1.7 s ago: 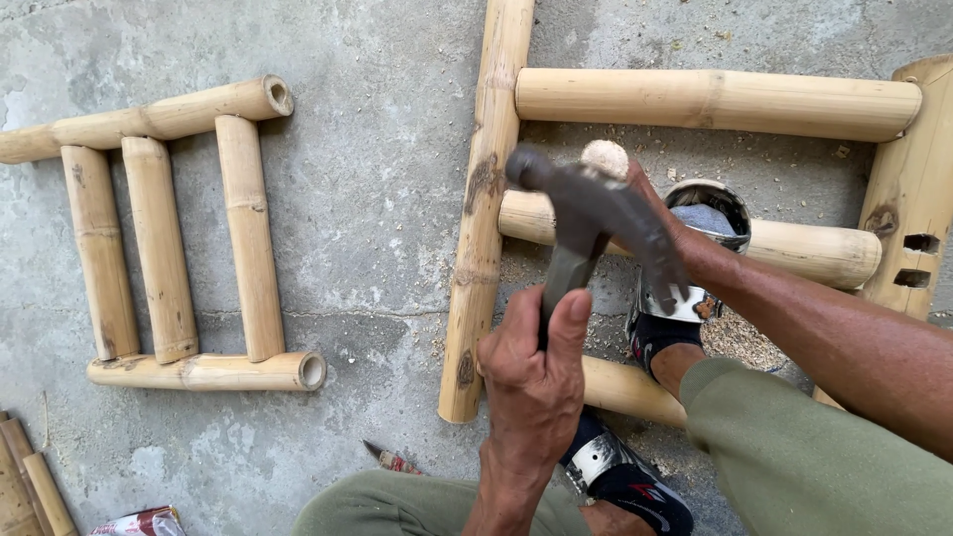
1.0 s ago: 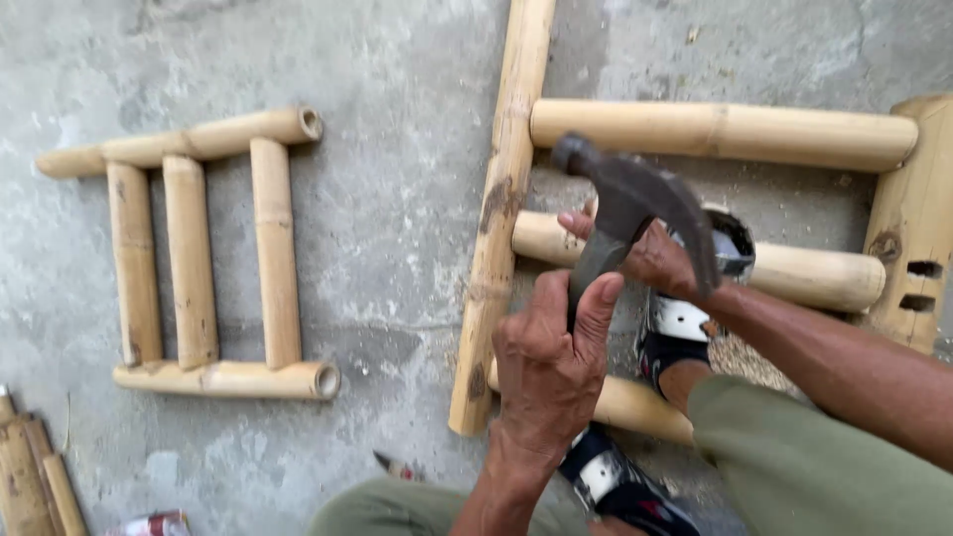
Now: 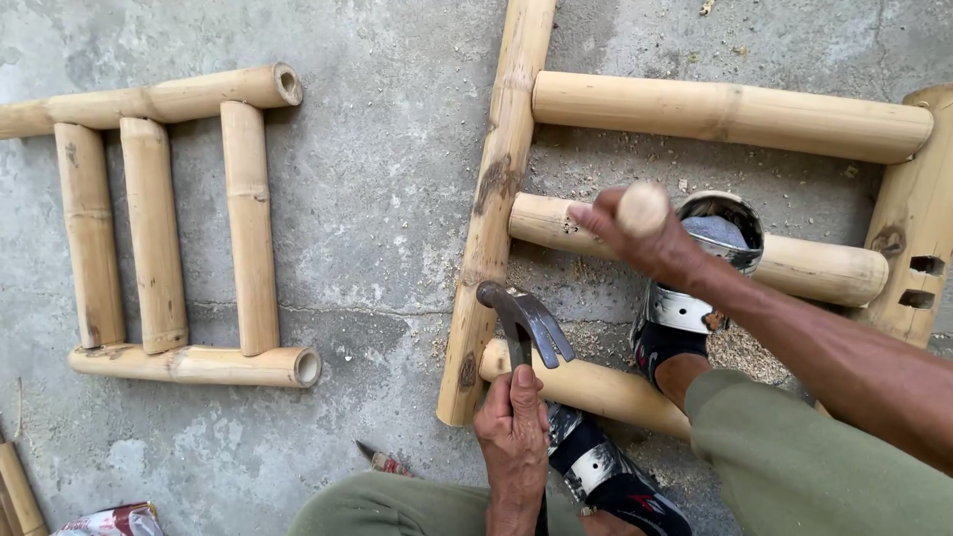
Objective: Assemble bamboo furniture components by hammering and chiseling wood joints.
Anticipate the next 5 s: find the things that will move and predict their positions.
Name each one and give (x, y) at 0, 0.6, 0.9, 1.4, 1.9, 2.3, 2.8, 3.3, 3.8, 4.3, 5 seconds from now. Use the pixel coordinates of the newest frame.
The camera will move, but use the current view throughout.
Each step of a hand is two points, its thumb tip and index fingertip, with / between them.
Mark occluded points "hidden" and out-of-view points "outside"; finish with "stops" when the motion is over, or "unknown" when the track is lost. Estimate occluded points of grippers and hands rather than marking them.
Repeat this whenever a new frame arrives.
claw hammer with dark grip: (520, 345) (529, 345) (527, 346) (535, 343) (547, 349) (544, 348) (544, 336) (616, 269) (598, 305) (531, 331) (551, 327)
wooden-handled chisel: (636, 222) (643, 241) (654, 214) (612, 189) (621, 193) (623, 188) (625, 194) (629, 196) (633, 199) (611, 176) (618, 189)
left hand: (521, 372)/(542, 392) (531, 366)/(554, 389) (527, 365)/(551, 392) (535, 368)/(559, 395) (548, 369)/(570, 395) (545, 372)/(568, 397) (546, 357)/(567, 380) (625, 292)/(598, 315) (617, 338)/(599, 334) (534, 352)/(550, 379) (554, 351)/(566, 379)
right hand: (575, 218)/(605, 247) (581, 228)/(620, 248) (589, 214)/(625, 240) (562, 203)/(595, 217) (565, 202)/(606, 217) (570, 199)/(609, 217) (569, 201)/(609, 222) (574, 231)/(599, 238) (584, 224)/(598, 232) (562, 182)/(594, 201) (570, 199)/(597, 210)

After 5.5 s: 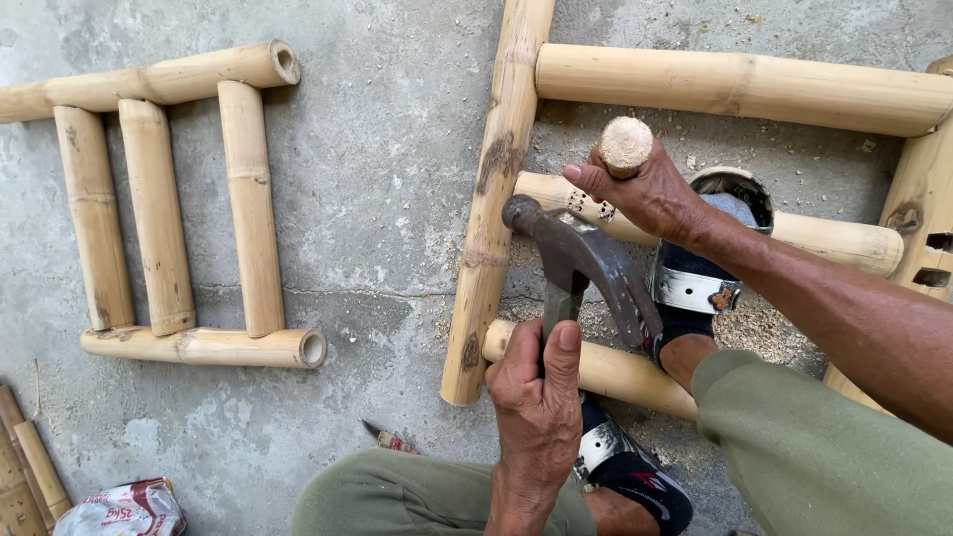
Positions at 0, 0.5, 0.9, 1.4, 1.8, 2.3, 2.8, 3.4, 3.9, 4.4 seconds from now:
claw hammer with dark grip: (561, 301) (613, 256) (550, 268) (382, 357) (412, 360) (434, 344) (414, 324) (442, 324) (416, 341) (424, 336)
wooden-handled chisel: (621, 165) (639, 155) (654, 146) (458, 117) (487, 245) (497, 237) (501, 237) (507, 230) (498, 252) (502, 219)
left hand: (567, 327)/(573, 353) (622, 277)/(590, 304) (558, 300)/(560, 327) (405, 348)/(392, 321) (404, 355)/(430, 353) (418, 332)/(435, 317) (414, 304)/(424, 282) (433, 313)/(441, 290) (406, 329)/(417, 312) (410, 329)/(439, 347)
right hand: (568, 174)/(604, 195) (566, 202)/(591, 210) (595, 166)/(608, 184) (438, 151)/(471, 144) (442, 256)/(480, 261) (455, 244)/(486, 248) (465, 242)/(490, 247) (478, 244)/(502, 242) (454, 236)/(480, 252) (465, 218)/(491, 229)

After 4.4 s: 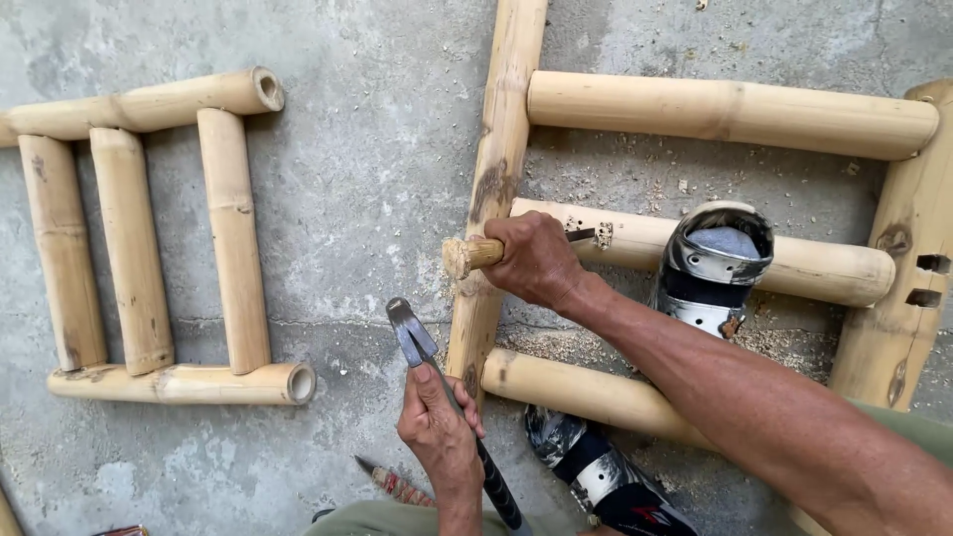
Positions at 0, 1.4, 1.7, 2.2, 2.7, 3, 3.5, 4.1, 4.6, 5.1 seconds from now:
claw hammer with dark grip: (435, 375) (451, 353) (441, 332) (463, 294) (432, 351) (441, 352) (450, 345) (467, 302) (489, 287) (469, 269)
wooden-handled chisel: (511, 249) (517, 241) (518, 244) (533, 242) (528, 230) (521, 242) (525, 236) (532, 240) (542, 237) (592, 127)
left hand: (420, 369)/(450, 386) (442, 347)/(440, 320) (445, 333)/(434, 296) (471, 297)/(469, 264) (413, 343)/(440, 335) (429, 350)/(432, 320) (443, 348)/(441, 314) (472, 307)/(473, 281) (490, 320)/(476, 287) (478, 300)/(469, 274)
right hand: (472, 248)/(499, 259) (478, 238)/(505, 253) (479, 241)/(508, 254) (488, 238)/(511, 248) (483, 222)/(510, 239) (486, 236)/(508, 250) (492, 230)/(513, 247) (487, 236)/(516, 250) (496, 234)/(523, 251) (545, 133)/(560, 157)

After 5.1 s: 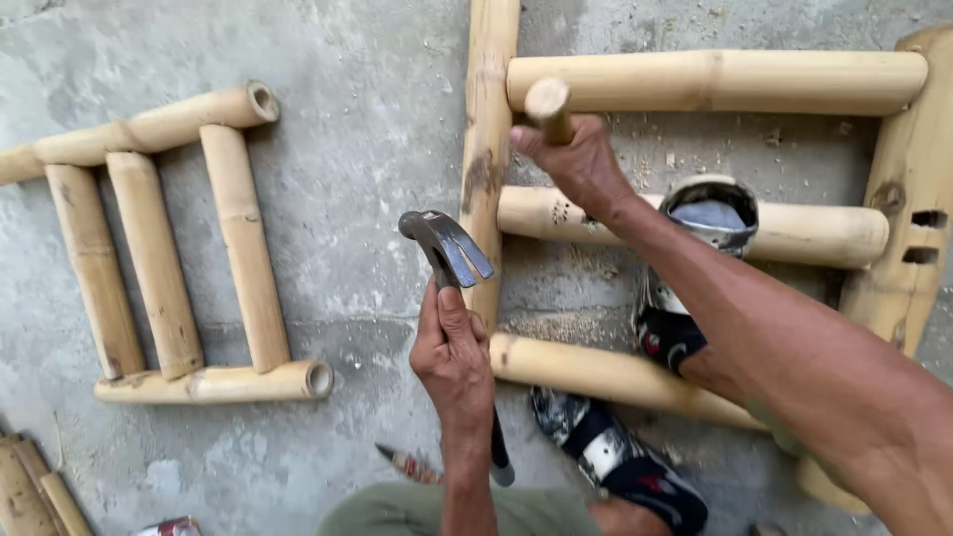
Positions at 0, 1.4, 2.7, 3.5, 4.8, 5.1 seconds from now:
claw hammer with dark grip: (448, 283) (550, 76) (580, 71) (474, 210) (490, 207) (515, 193)
wooden-handled chisel: (561, 140) (580, 137) (608, 134) (576, 156) (580, 162) (574, 180)
left hand: (456, 311)/(451, 288) (548, 55)/(543, 100) (588, 70)/(576, 105) (477, 236)/(481, 209) (488, 230)/(492, 210) (518, 231)/(508, 186)
right hand: (517, 150)/(536, 171) (543, 109)/(558, 131) (571, 103)/(575, 133) (532, 146)/(547, 170) (540, 147)/(540, 162) (533, 179)/(534, 189)

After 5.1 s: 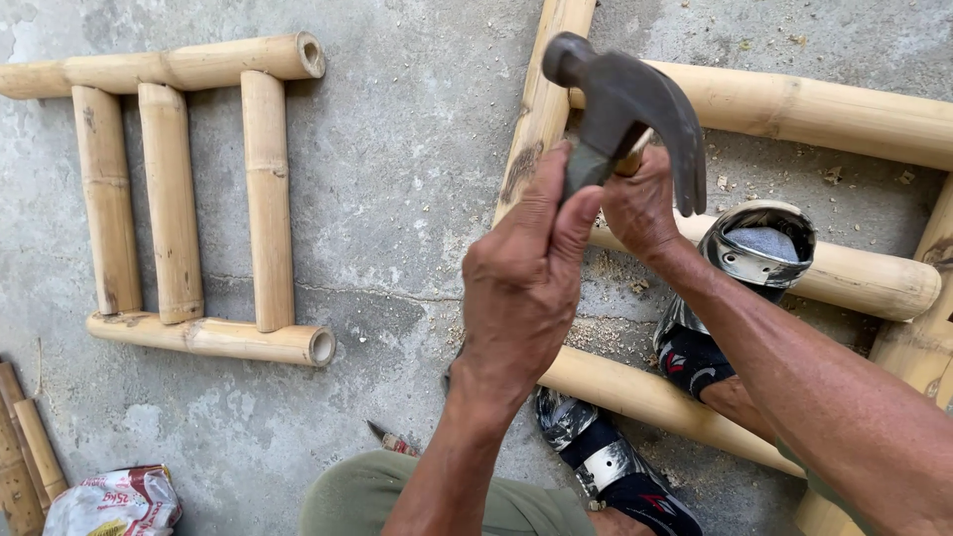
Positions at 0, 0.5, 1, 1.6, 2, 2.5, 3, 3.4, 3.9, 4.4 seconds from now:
claw hammer with dark grip: (588, 167) (595, 215) (521, 275) (511, 318) (502, 321) (504, 323) (511, 270) (539, 231) (526, 269) (524, 263)
wooden-handled chisel: (628, 167) (654, 147) (679, 127) (643, 167) (637, 173) (636, 177) (627, 188) (634, 191) (672, 131) (660, 149)
left hand: (587, 209)/(579, 159) (610, 240)/(578, 180) (534, 291)/(544, 280) (511, 334)/(531, 340) (503, 337)/(518, 330) (501, 338)/(516, 328) (511, 301)/(534, 288) (547, 257)/(537, 221) (533, 286)/(550, 277) (527, 280)/(532, 263)
right hand: (587, 159)/(582, 170) (590, 175)/(601, 195) (641, 119)/(656, 137) (604, 140)/(624, 166) (594, 149)/(616, 177) (592, 154)/(616, 180) (592, 181)/(606, 188) (598, 207)/(600, 209) (635, 119)/(653, 118) (616, 129)/(646, 152)

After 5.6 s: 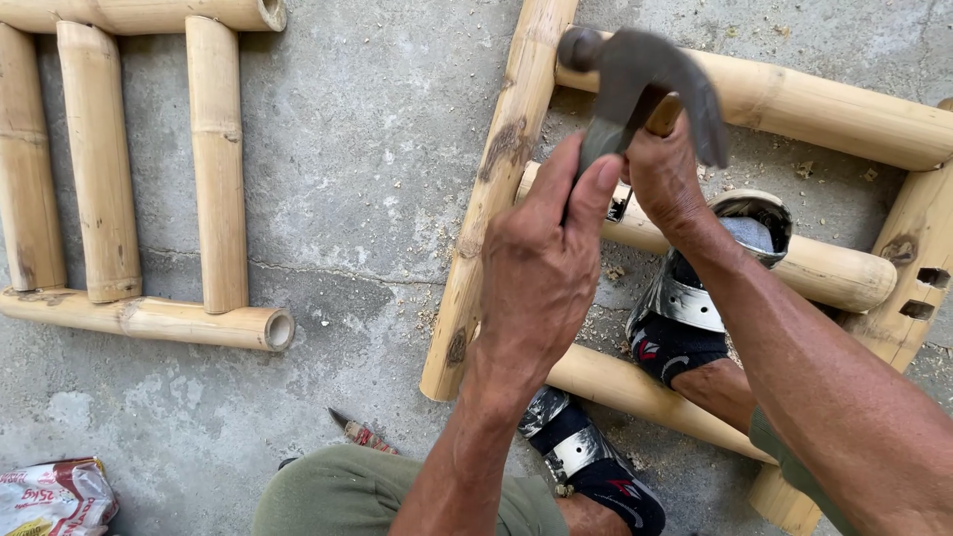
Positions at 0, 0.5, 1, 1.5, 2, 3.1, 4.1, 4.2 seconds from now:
claw hammer with dark grip: (602, 144) (631, 148) (531, 231) (496, 280) (494, 275) (565, 244) (492, 290) (494, 291)
wooden-handled chisel: (652, 132) (660, 107) (669, 78) (602, 144) (604, 139) hidden (607, 152) (609, 152)
left hand: (604, 177)/(602, 155) (643, 147)/(610, 181) (541, 261)/(558, 254) (499, 294)/(513, 303) (497, 294)/(509, 288) (573, 276)/(552, 227) (500, 314)/(497, 286) (501, 314)/(497, 286)
right hand: (614, 116)/(612, 143) (639, 130)/(626, 161) (642, 57)/(655, 67) (548, 148)/(577, 156) (552, 141)/(576, 152) (574, 181)/(578, 176) (549, 157)/(578, 163) (549, 157)/(577, 160)

